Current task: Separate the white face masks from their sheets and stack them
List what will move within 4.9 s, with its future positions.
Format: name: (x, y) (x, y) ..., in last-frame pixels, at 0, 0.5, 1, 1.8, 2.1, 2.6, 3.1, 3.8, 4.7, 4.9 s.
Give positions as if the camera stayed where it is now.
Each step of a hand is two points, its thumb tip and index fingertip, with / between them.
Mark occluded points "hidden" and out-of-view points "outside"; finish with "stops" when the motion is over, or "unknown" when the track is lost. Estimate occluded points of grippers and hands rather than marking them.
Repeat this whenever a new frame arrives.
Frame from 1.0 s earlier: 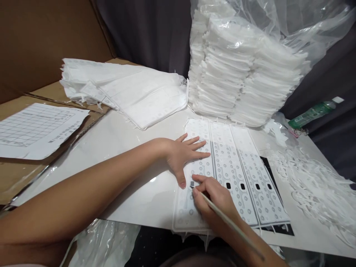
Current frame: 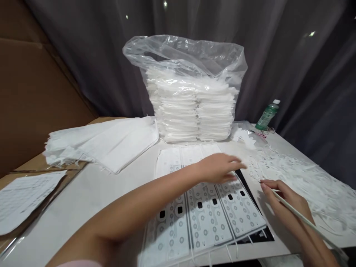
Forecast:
white craft knife: (298, 214) (263, 172) (257, 173) (264, 174) (261, 176) (264, 173) (260, 167) (260, 168) (262, 171) (259, 175)
left hand: (240, 181)/(248, 170) (223, 228)/(238, 205) (218, 218)/(232, 200) unknown
right hand: (264, 185)/(262, 186) (237, 170)/(236, 171) (235, 176)/(236, 177) (238, 177)/(240, 178) (237, 178)/(239, 179) (238, 174)/(240, 175) (240, 172)/(243, 174) (240, 172)/(245, 174) (241, 171)/(246, 174) (242, 171)/(247, 176)

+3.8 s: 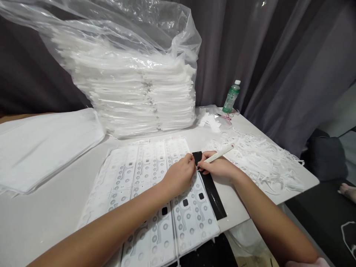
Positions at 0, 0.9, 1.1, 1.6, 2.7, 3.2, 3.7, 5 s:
white craft knife: (216, 156) (217, 160) (214, 165) (210, 166) (215, 162) (214, 167) (212, 168) (209, 161)
white patterned molded sheet: (149, 181) (149, 181) (149, 181) (149, 181) (154, 187) (154, 192) (153, 192) (152, 180)
white patterned strip: (204, 204) (204, 204) (204, 204) (204, 204) hidden (94, 221) (84, 222) (86, 202)
right hand: (198, 164)/(202, 166) (197, 163)/(202, 166) (199, 163)/(203, 167) (200, 162)/(202, 165) (204, 160)/(207, 164) (192, 166)/(196, 171) (190, 171)/(198, 176) (188, 163)/(198, 166)

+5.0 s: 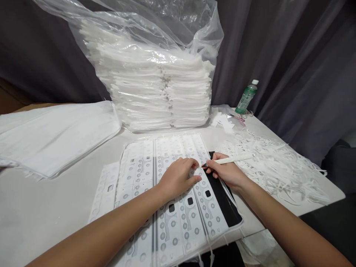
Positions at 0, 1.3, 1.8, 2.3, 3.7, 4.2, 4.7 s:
white craft knife: (227, 160) (230, 145) (225, 156) (226, 156) (228, 155) (230, 155) (230, 172)
white patterned molded sheet: (166, 174) (167, 167) stops
left hand: (199, 178)/(198, 169) (200, 164)/(200, 167) (195, 163)/(195, 165) (198, 162)/(199, 165) (197, 162)/(199, 165) (189, 168)/(197, 166) (193, 166)/(199, 166)
right hand: (205, 160)/(214, 165) (208, 149)/(213, 152) (203, 154)/(211, 162) (204, 155)/(210, 162) (204, 154)/(210, 161) (205, 152)/(214, 161) (205, 160)/(212, 167)

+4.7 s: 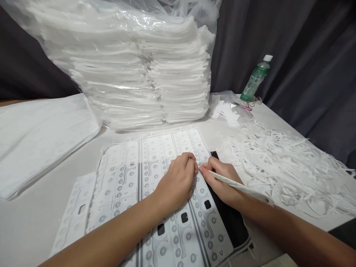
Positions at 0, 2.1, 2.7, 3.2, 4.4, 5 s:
white craft knife: (236, 185) (235, 168) (242, 182) (244, 184) (216, 175) (217, 174)
white patterned molded sheet: (156, 184) (161, 192) stops
white patterned strip: (211, 214) outside outside hidden (74, 216) (74, 216)
right hand: (203, 168)/(212, 177) (202, 165)/(213, 174) (202, 174)/(212, 181) (202, 174)/(212, 183) (186, 175)/(197, 182) (187, 174)/(197, 182)

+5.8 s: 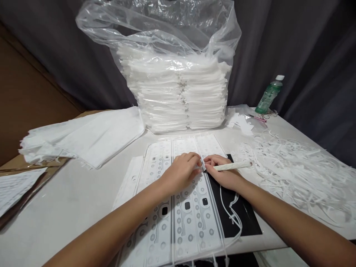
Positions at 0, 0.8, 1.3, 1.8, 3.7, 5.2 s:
white craft knife: (228, 167) (234, 163) (235, 165) (235, 176) (232, 168) (222, 167)
white patterned molded sheet: (184, 178) (184, 178) (184, 178) (184, 178) (184, 177) (186, 170)
white patterned strip: (207, 209) (207, 209) (207, 209) (207, 209) outside (135, 165)
left hand: (197, 169)/(200, 168) (195, 166)/(198, 172) (196, 166)/(198, 172) (194, 170)/(199, 173) (75, 188)/(89, 185) (194, 179)/(193, 176)
right hand: (207, 164)/(215, 171) (207, 157)/(215, 169) (206, 159)/(215, 170) (206, 165)/(215, 173) (213, 164)/(220, 171) (198, 163)/(204, 173)

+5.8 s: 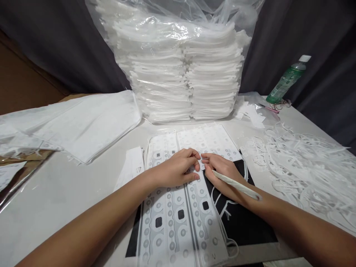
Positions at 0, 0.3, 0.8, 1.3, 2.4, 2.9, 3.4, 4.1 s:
white craft knife: (234, 184) (234, 173) (231, 179) (234, 174) (237, 243) (231, 237) (214, 168) (221, 173)
white patterned molded sheet: (192, 171) (192, 171) (193, 172) (190, 174) (184, 186) (185, 188) (184, 178) (185, 177)
white patterned strip: (208, 214) (208, 217) (184, 220) hidden (111, 201) (94, 213) stops
left hand: (198, 177)/(198, 174) (199, 178)/(203, 173) (172, 192)/(172, 196) unknown
right hand: (207, 166)/(200, 167) (208, 163)/(205, 168) (208, 166)/(202, 169) (206, 168)/(206, 174) (190, 216)/(207, 216) (193, 205)/(206, 210) (189, 167)/(194, 177) (187, 173)/(201, 178)

